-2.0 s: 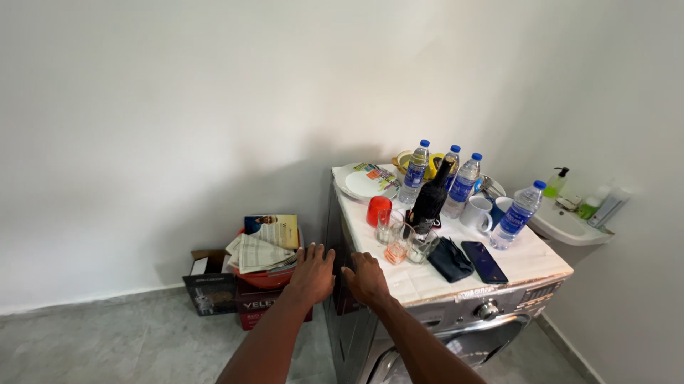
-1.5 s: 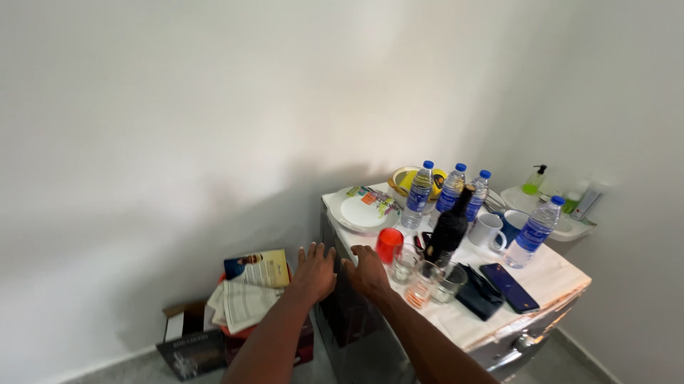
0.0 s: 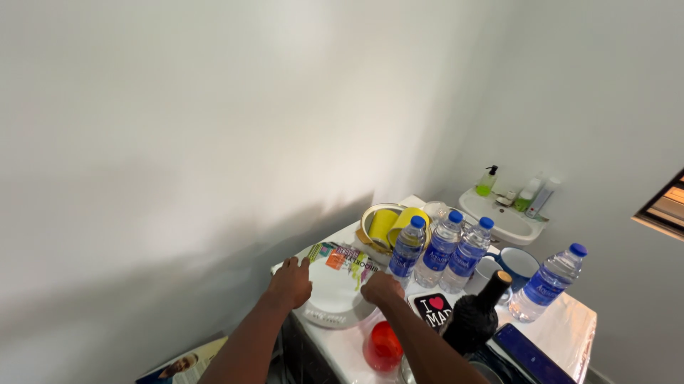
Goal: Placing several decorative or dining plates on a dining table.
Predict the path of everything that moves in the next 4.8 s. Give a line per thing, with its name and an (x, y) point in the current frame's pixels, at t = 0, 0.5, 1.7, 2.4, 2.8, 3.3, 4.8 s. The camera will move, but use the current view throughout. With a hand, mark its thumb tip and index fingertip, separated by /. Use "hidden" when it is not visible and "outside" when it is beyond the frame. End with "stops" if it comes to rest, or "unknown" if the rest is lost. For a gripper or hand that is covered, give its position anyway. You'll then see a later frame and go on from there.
white plate with colorful Brooklyn print: (336, 285) (329, 286) (326, 296) (379, 366) outside outside outside
left hand: (309, 285)/(304, 262) (301, 271)/(292, 254) (301, 249)/(290, 259) (348, 295)/(331, 305) (457, 349)/(432, 348) outside outside
right hand: (368, 287)/(378, 283) (358, 284)/(371, 283) (381, 286)/(394, 301) outside outside outside outside

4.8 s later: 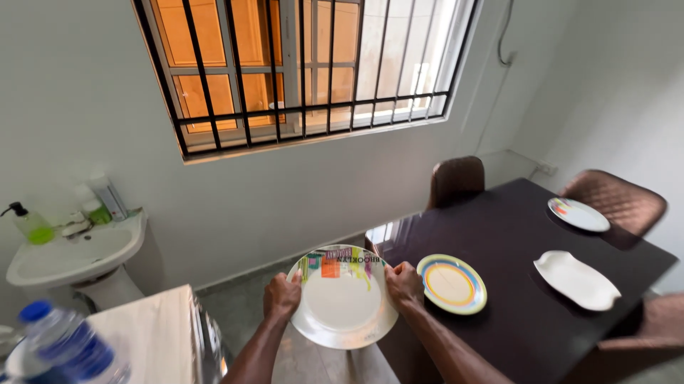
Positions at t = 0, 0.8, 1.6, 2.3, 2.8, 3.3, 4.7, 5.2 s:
white plate with colorful Brooklyn print: (343, 297) (341, 229) (351, 196) (384, 186) (403, 185) (406, 180) (454, 197) (464, 208)
left hand: (299, 272)/(293, 283) (310, 208)/(303, 219) (332, 172)/(323, 180) (372, 161)/(363, 170) (396, 162)/(386, 169) (404, 151)/(396, 160) (453, 177)/(452, 178) (463, 190)/(470, 191)
right hand: (385, 265)/(393, 276) (378, 204)/(381, 216) (388, 188)/(390, 198) (422, 185)/(420, 196) (440, 187)/(436, 198) (442, 190)/(436, 201) (484, 210)/(474, 218) (483, 220)/(481, 229)

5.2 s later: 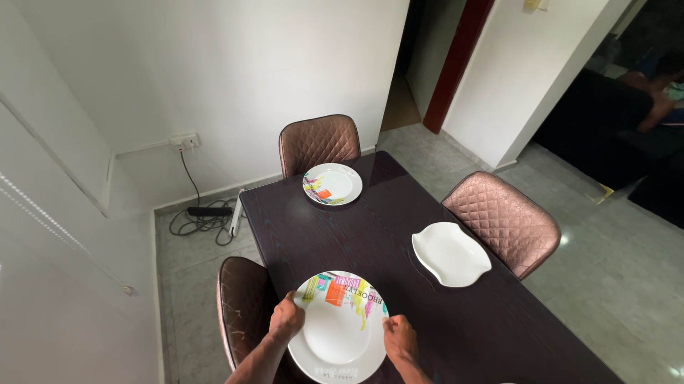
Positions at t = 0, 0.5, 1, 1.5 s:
white plate with colorful Brooklyn print: (339, 327) (348, 323) (345, 319) (340, 313)
left hand: (294, 305)/(293, 290) (305, 302)/(309, 294) (309, 297)/(314, 286) (305, 289)/(313, 279)

